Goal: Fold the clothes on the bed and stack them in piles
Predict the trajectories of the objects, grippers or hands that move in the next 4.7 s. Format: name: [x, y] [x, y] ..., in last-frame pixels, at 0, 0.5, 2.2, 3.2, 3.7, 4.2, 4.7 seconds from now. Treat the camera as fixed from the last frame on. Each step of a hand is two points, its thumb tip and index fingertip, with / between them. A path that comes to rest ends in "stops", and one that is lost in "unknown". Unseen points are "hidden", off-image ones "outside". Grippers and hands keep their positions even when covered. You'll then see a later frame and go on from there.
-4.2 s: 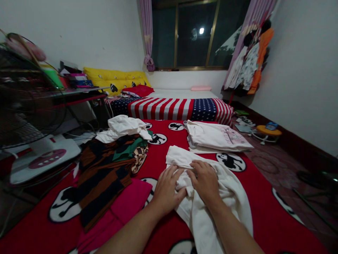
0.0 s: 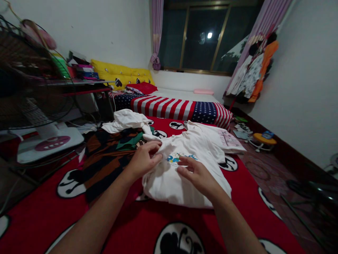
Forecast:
white Popeye T-shirt: [185, 168] [188, 171] [180, 154] [179, 151] [179, 158] [174, 200] [171, 196]
left hand: [161, 155]/[162, 155] [166, 159]/[174, 159] unknown
right hand: [177, 167]/[177, 161] [183, 170]/[180, 159] [243, 145]/[248, 129] [199, 159]/[193, 151] [214, 157]/[213, 157] [213, 167]/[210, 162] [201, 171]/[196, 159]

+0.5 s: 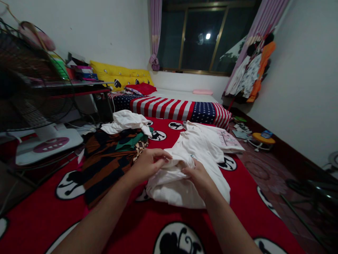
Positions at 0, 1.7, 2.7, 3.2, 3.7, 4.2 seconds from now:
white Popeye T-shirt: [187, 171] [179, 154] [179, 151] [178, 158] [173, 200] [171, 196]
right hand: [182, 170]/[179, 160] [241, 145]/[246, 129] [198, 159]/[192, 151] [213, 156]/[212, 157] [212, 167]/[209, 162] [201, 171]/[195, 159]

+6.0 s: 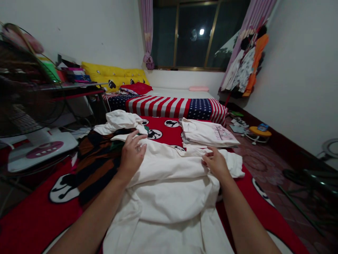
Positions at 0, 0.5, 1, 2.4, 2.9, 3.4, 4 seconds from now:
white Popeye T-shirt: [170, 194] [173, 194] [173, 190] [169, 198] [168, 199] [168, 199] [182, 194]
left hand: [146, 143]/[147, 137] [157, 153]/[158, 150] [161, 156]/[163, 142] unknown
right hand: [204, 155]/[207, 147] [206, 162]/[205, 163] [203, 148]/[205, 142] [216, 205]/[205, 202] [264, 224]/[255, 221] [239, 202]/[231, 204] [225, 159]/[226, 152]

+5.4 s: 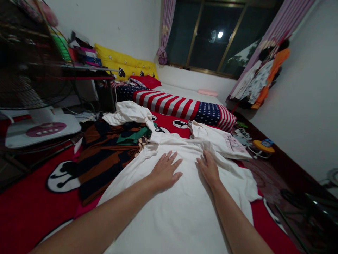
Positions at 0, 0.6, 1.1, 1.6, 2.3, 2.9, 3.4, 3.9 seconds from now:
white Popeye T-shirt: [181, 196] [175, 190] [177, 191] [180, 197] [180, 197] [180, 197] [177, 200] [178, 199]
left hand: [182, 174]/[182, 160] [171, 138]/[169, 136] [171, 136]/[172, 132] [185, 163]/[185, 152] [171, 177]/[172, 162] [168, 173]/[169, 163] [149, 149]/[152, 147] [156, 156]/[160, 154]
right hand: [198, 159]/[201, 150] [198, 158]/[201, 151] [198, 158]/[200, 151] [197, 159]/[199, 151] [217, 181]/[218, 169] [183, 178]/[180, 173] [166, 156]/[166, 161] [171, 144]/[171, 147]

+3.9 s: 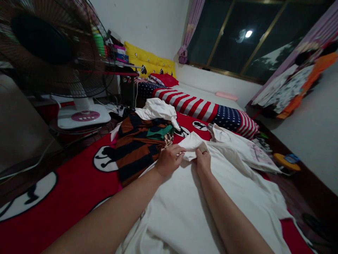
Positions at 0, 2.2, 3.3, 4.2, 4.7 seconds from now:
white Popeye T-shirt: [195, 198] [211, 200] [208, 188] [214, 200] [214, 209]
left hand: [183, 154]/[187, 153] [199, 173]/[201, 155] [202, 176]/[199, 161] stops
right hand: [196, 145]/[194, 148] [215, 157]/[224, 144] [203, 134]/[203, 133] [222, 155]/[222, 152] [216, 185]/[210, 177]

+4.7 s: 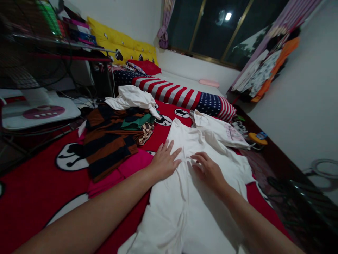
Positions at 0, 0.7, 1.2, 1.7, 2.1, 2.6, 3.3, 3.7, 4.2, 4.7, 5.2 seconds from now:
white Popeye T-shirt: [193, 187] [197, 187] [197, 186] [194, 187] [190, 190] [189, 190] [189, 176] [189, 176] [188, 175] [186, 174] [183, 179]
left hand: [181, 160]/[181, 149] [177, 165]/[188, 159] [178, 165]/[188, 159] [178, 163]/[188, 155] [179, 155]/[180, 142] [186, 154]/[180, 137] [199, 188]/[203, 191] [199, 180]/[208, 182] [190, 164]/[199, 164] [173, 141]/[173, 139] [167, 138]/[169, 131]
right hand: [194, 166]/[189, 160] [241, 166]/[240, 160] [237, 159]/[237, 157] unknown

